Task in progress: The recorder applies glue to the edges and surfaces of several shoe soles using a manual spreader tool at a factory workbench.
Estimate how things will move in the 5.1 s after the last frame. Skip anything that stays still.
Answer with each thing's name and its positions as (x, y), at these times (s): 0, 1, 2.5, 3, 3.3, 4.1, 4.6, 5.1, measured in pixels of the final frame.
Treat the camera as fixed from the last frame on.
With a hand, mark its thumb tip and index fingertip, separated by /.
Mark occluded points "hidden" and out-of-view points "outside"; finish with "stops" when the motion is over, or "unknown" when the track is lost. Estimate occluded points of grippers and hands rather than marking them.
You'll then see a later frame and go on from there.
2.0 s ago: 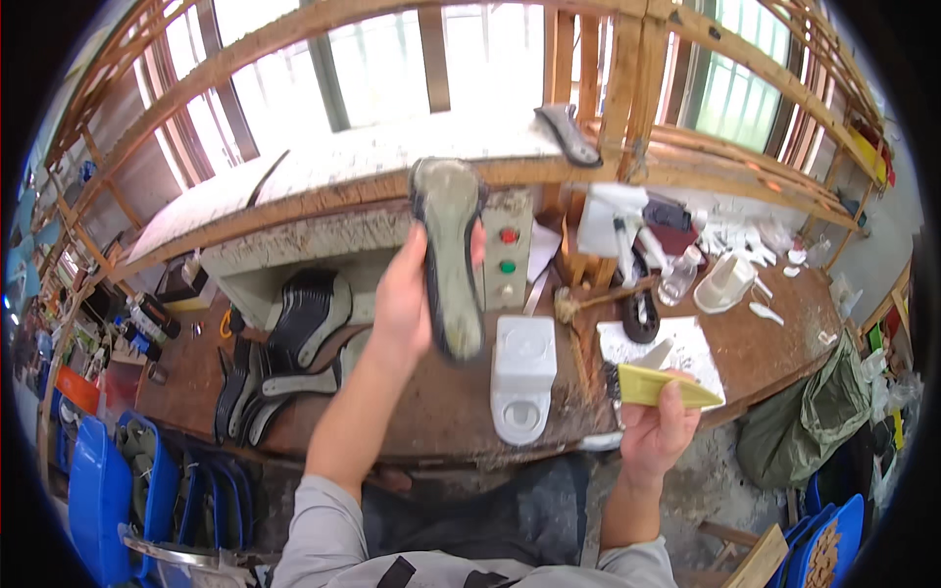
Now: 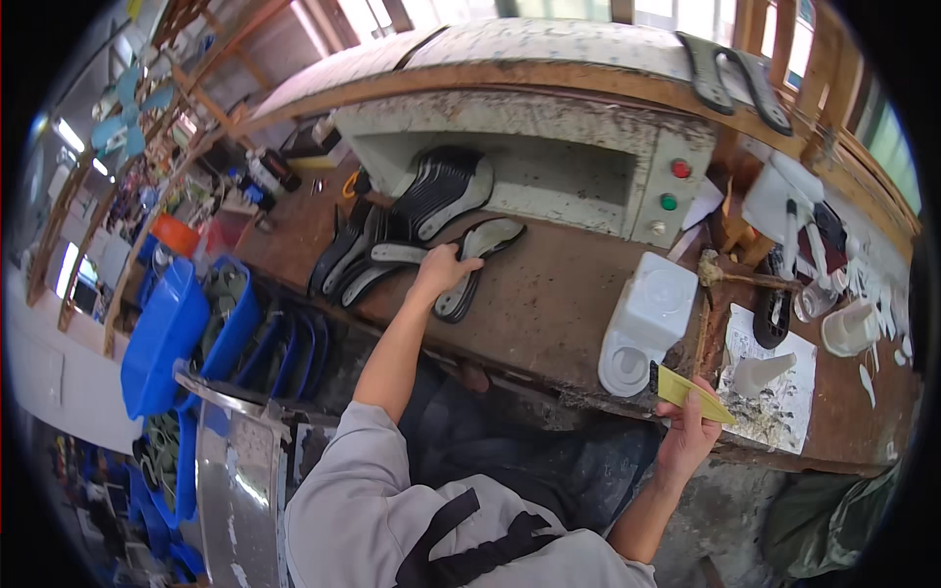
yellow glue brush: (690, 394) (660, 391) (651, 385) (648, 396) (617, 415) (577, 457) (566, 487) (554, 516)
black-edged grey shoe sole: (472, 259) (455, 265) (514, 366) (518, 373) (525, 392) (512, 435) stops
left hand: (480, 266)/(456, 259) (466, 276)/(442, 260) (537, 384)/(512, 347) (540, 394)/(507, 363) (553, 416)/(513, 389) (538, 453)/(482, 445) (497, 463)/(472, 447) (528, 449)/(494, 433)
right hand: (692, 392)/(691, 375) (655, 388)/(662, 377) (645, 379)/(644, 376) (646, 388)/(645, 386) (612, 415)/(625, 397) (574, 458)/(589, 434) (550, 486)/(571, 468) (539, 516)/(557, 499)

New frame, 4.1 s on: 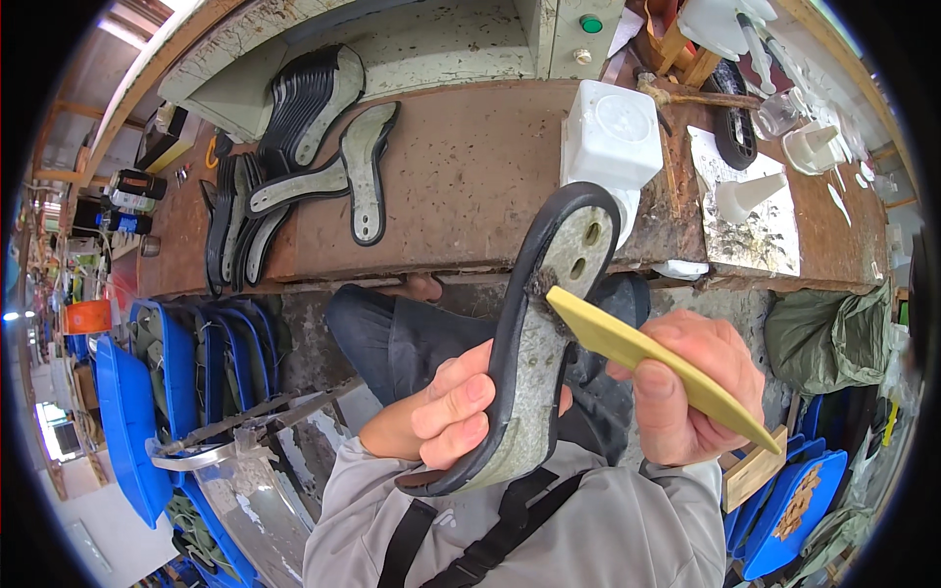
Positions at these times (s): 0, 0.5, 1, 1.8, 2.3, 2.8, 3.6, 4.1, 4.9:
yellow glue brush: (654, 362) (644, 405) (637, 447) (569, 518) (637, 441) (670, 332) (640, 235) (622, 347) (592, 483)
black-edged grey shoe sole: (529, 353) (535, 356) (540, 366) (548, 356) (539, 347) (514, 313) (489, 255) (522, 302) (534, 345)
left hand: (563, 357)/(492, 380) (519, 394)/(485, 396) (559, 364)/(515, 371) (592, 320)/(514, 345) (574, 323)/(495, 371) (549, 284)/(496, 287) (523, 243)/(477, 210) (580, 279)/(508, 252) (583, 299)/(534, 271)
right hand: (649, 364)/(659, 321) (618, 410)/(641, 376) (615, 454)/(634, 423) (556, 505)/(580, 506) (623, 450)/(639, 420) (667, 323)/(662, 298) (638, 230)/(633, 227) (612, 340)/(623, 319) (570, 486)/(585, 461)

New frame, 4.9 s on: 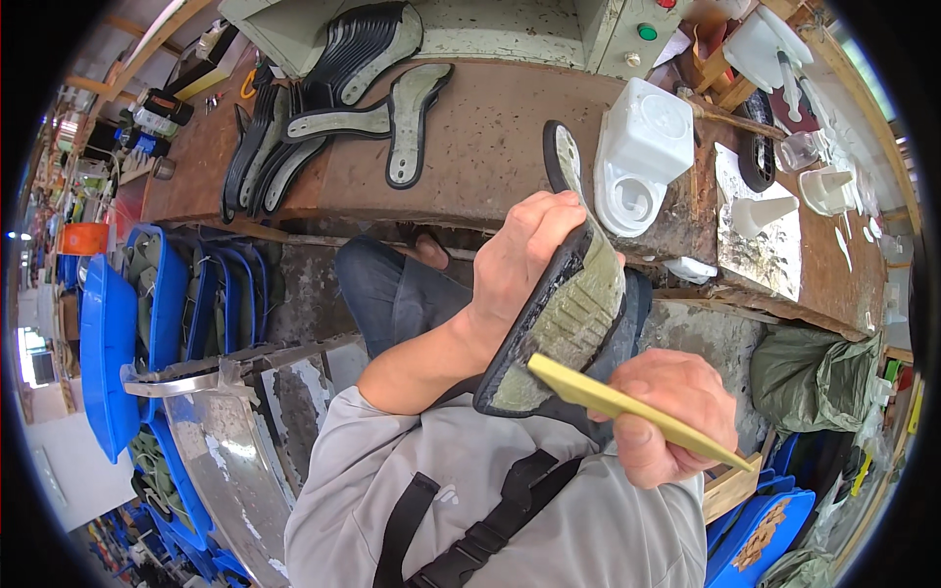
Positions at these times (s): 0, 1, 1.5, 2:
yellow glue brush: (632, 410) (642, 438) (668, 427) (617, 413)
black-edged grey shoe sole: (570, 287) (586, 316) (582, 316) (571, 282)
left hand: (617, 255)/(587, 209) (599, 293)/(608, 246) (604, 299)/(612, 249) (597, 264)/(596, 205)
right hand: (608, 415)/(628, 385) (613, 426)/(643, 410) (636, 439)/(650, 421) (618, 434)/(626, 419)

